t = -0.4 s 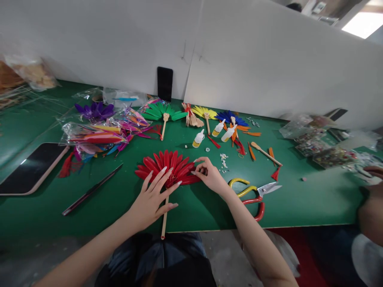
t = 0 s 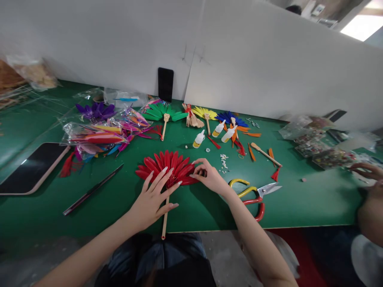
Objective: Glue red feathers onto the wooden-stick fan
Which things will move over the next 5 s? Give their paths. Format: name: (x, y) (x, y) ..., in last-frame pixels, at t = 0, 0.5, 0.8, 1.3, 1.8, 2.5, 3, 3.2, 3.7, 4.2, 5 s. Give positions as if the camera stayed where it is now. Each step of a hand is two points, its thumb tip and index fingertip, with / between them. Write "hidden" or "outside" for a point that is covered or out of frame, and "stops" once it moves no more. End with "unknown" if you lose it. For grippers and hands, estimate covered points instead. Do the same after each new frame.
right hand: (191, 175)/(193, 165) (192, 172)/(193, 165) (191, 170)/(192, 163) (191, 170)/(192, 164) (190, 169)/(192, 164) (191, 170)/(190, 166) (198, 162)/(197, 159) (199, 162)/(199, 158) (204, 160)/(205, 156) (212, 179)/(216, 171) (180, 196)/(170, 189)

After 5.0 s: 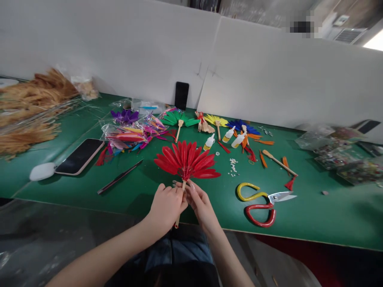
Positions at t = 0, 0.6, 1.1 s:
left hand: (180, 194)/(179, 197) (184, 190)/(182, 191) (171, 189)/(170, 201)

